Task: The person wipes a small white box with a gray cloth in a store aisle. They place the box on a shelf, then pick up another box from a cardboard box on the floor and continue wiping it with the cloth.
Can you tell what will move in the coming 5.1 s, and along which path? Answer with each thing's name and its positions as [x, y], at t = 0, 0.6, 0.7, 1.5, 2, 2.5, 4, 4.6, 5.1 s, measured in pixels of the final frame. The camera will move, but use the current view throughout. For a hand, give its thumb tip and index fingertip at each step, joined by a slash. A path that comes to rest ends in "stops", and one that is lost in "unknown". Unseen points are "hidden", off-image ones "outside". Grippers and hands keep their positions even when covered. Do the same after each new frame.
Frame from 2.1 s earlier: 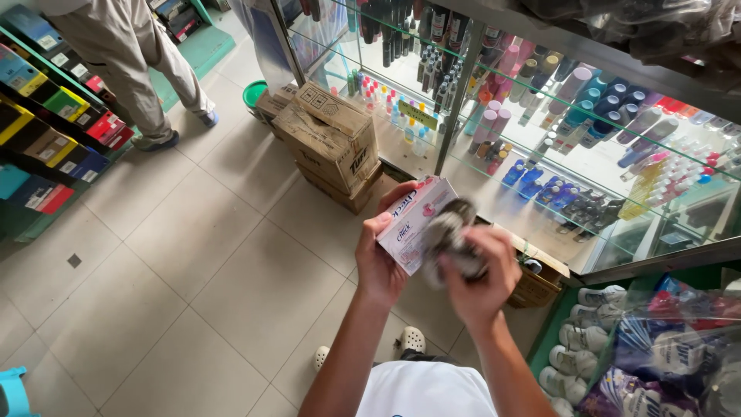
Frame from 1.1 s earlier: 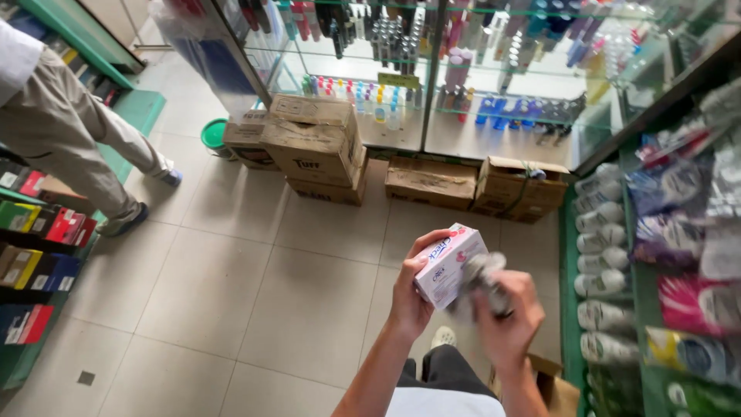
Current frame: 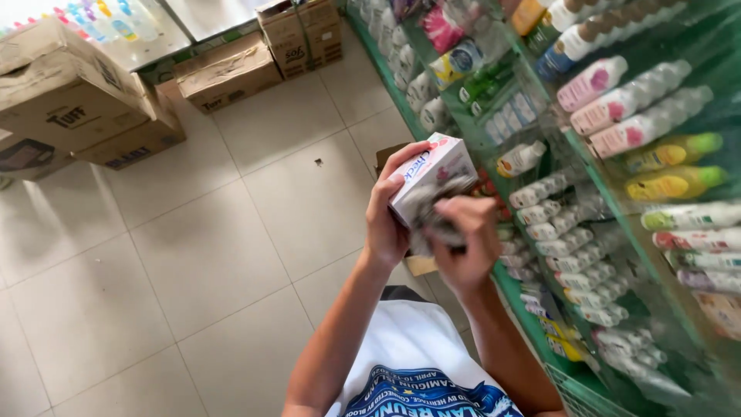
small white and pink Check box: [433, 180] [443, 187] [450, 174] [470, 185] [446, 212] [420, 214] [422, 185] [442, 200] [469, 176]
gray cloth: [441, 213] [477, 183] [456, 194] [516, 162] [497, 196] [474, 203] [488, 194] [493, 186] [460, 215]
left hand: [400, 181]/[424, 142] [415, 186]/[435, 146] [416, 182]/[435, 142] [453, 183]/[465, 134] [422, 210]/[443, 161] [391, 211]/[413, 161] [388, 179]/[406, 143] [415, 195]/[441, 148] [439, 189]/[461, 148]
right hand: [422, 226]/[437, 204] [458, 192]/[471, 168] [442, 206]/[451, 180] [507, 158]/[513, 133] [484, 193]/[499, 171] [457, 194]/[472, 178] [470, 186]/[486, 170] [478, 191]/[495, 172] [453, 219]/[461, 194]

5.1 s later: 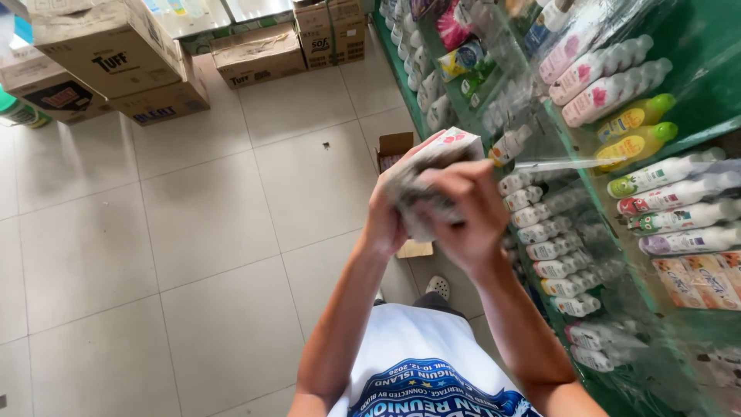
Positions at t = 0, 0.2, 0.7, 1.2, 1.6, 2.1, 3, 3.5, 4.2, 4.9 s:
small white and pink Check box: [442, 162] [450, 171] [426, 186] [446, 170] [423, 197] [428, 180] [429, 175] [417, 174] [410, 173] [429, 173]
gray cloth: [426, 192] [410, 211] [472, 157] [434, 196] [457, 171] [476, 168] [447, 196] [461, 182] [463, 177] [466, 176]
left hand: [413, 170]/[439, 137] [409, 172]/[433, 147] [414, 176]/[436, 135] [409, 173]/[444, 137] [411, 178]/[432, 145] [403, 175]/[427, 132] [401, 171]/[425, 134] [385, 169]/[408, 129] [374, 157]/[396, 131] [451, 227]/[420, 128]
right hand: [419, 195]/[429, 173] [393, 221]/[402, 200] [463, 151]/[476, 132] [420, 202]/[437, 178] [438, 179]/[455, 165] [462, 172]/[481, 154] [431, 202]/[444, 186] [445, 192]/[463, 174] [451, 187]/[463, 171] [450, 178]/[458, 158]

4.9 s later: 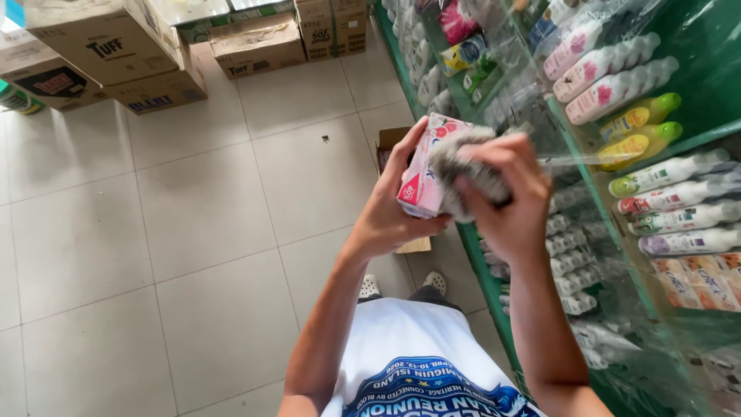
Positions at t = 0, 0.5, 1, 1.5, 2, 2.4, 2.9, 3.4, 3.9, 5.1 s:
small white and pink Check box: [432, 167] [432, 171] [436, 190] [434, 196] [428, 177] [430, 182] [429, 184] [435, 192] [439, 167] [440, 186]
gray cloth: [470, 170] [449, 194] [467, 165] [447, 171] [480, 160] [477, 166] [477, 169] [476, 172] [443, 202] [484, 140]
left hand: [454, 222]/[425, 120] [422, 223]/[438, 130] [427, 228]/[450, 140] [424, 229]/[441, 156] [422, 224]/[437, 133] [424, 226]/[444, 136] [419, 229]/[442, 142] [430, 229]/[451, 145] [429, 219]/[443, 130] [430, 229]/[452, 140]
right hand: [454, 172]/[462, 153] [433, 193]/[440, 174] [452, 167]/[460, 149] [424, 172]/[434, 153] [469, 155]/[486, 140] [463, 153]/[476, 138] [465, 155]/[477, 140] [458, 165]/[471, 151] [423, 213]/[434, 193] [473, 126]/[492, 110]

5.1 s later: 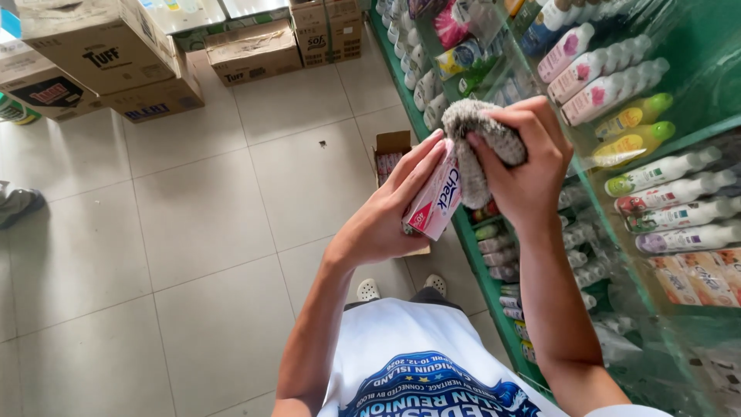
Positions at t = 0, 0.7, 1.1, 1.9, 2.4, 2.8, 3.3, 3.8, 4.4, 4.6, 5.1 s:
small white and pink Check box: [437, 191] [423, 179] [419, 185] [419, 198] [433, 199] [427, 193] stops
gray cloth: [479, 145] [474, 161] [474, 144] [461, 178] [474, 171] [470, 177] [457, 184] [467, 205] [471, 226] [484, 200] [473, 184]
left hand: [427, 234]/[448, 146] [429, 223]/[432, 132] [428, 230]/[426, 141] [437, 233]/[436, 172] [438, 233]/[440, 162] [437, 226]/[427, 157] [434, 222]/[422, 152] [438, 229]/[437, 151] [437, 225]/[432, 144] stops
right hand: [468, 131]/[487, 116] [460, 156]/[476, 140] [468, 133]/[480, 120] [457, 171]/[456, 153] [465, 173]/[481, 156] [456, 180]/[478, 159] [426, 205]/[467, 163] [448, 213]/[459, 194] [448, 218]/[451, 213] [461, 196]/[474, 186] [451, 171]/[462, 160]

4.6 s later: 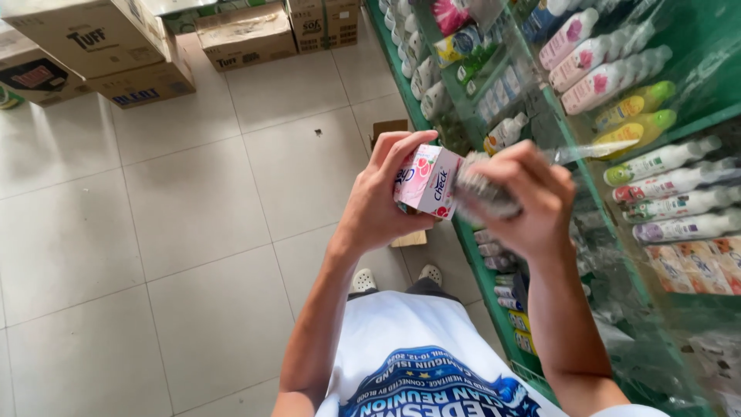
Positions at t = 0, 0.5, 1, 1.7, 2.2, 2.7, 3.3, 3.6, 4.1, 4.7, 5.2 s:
small white and pink Check box: [428, 181] [424, 176] [421, 172] [410, 162] [427, 181] [430, 189] [414, 180] [410, 176] [407, 168] [387, 167] [398, 176]
gray cloth: [485, 188] [474, 171] [437, 195] [467, 159] [461, 153] [460, 163] [454, 175] [451, 172] [450, 169] [430, 187] [426, 182]
left hand: [439, 218]/[436, 133] [430, 215]/[435, 131] [435, 217]/[432, 134] [427, 197]/[407, 117] [434, 216]/[427, 139] [430, 223]/[428, 143] [425, 221]/[426, 135] [423, 216]/[420, 128] [420, 207]/[410, 124] [380, 164]/[397, 153] [408, 175]/[412, 144]
right hand: [461, 184]/[475, 173] [451, 157]/[463, 147] [417, 194]/[423, 179] [447, 141]/[460, 134] [429, 161]/[442, 128] [423, 177]/[441, 140] [413, 211]/[436, 140] [409, 204]/[430, 134] [408, 189]/[433, 126] [415, 200]/[416, 155] [421, 190]/[435, 124]

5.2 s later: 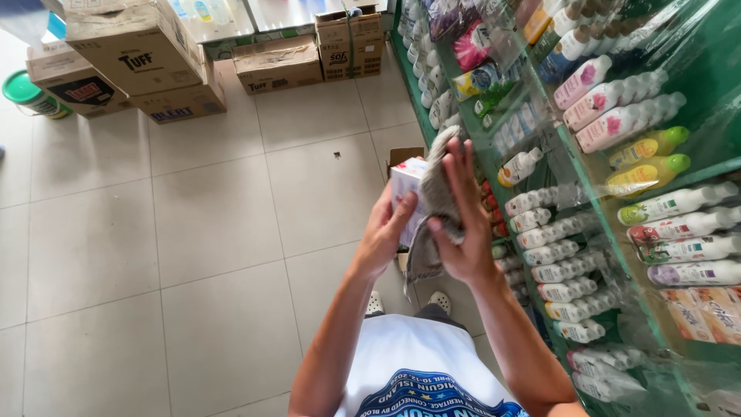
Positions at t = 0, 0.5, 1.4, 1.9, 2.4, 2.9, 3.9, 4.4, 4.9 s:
small white and pink Check box: [410, 199] [391, 197] [406, 178] [416, 184] [426, 173] [418, 183] [424, 180] [413, 197] [411, 194]
gray cloth: [437, 206] [416, 218] [416, 215] [445, 206] [418, 232] [441, 196] [410, 234] [445, 199] [431, 221]
left hand: [420, 199]/[425, 172] [384, 181]/[376, 149] [399, 158]/[409, 130] [409, 160]/[422, 136] [409, 149]/[424, 131] [414, 155]/[425, 138] [406, 159]/[421, 142] [406, 172]/[424, 152] [403, 171]/[422, 152]
right hand: [431, 213]/[447, 154] [416, 230]/[416, 174] [420, 251]/[412, 193] [448, 239]/[437, 184] [426, 275]/[403, 234] [447, 237]/[429, 185] [424, 276]/[392, 241] [453, 233]/[442, 177] [436, 252]/[423, 212]

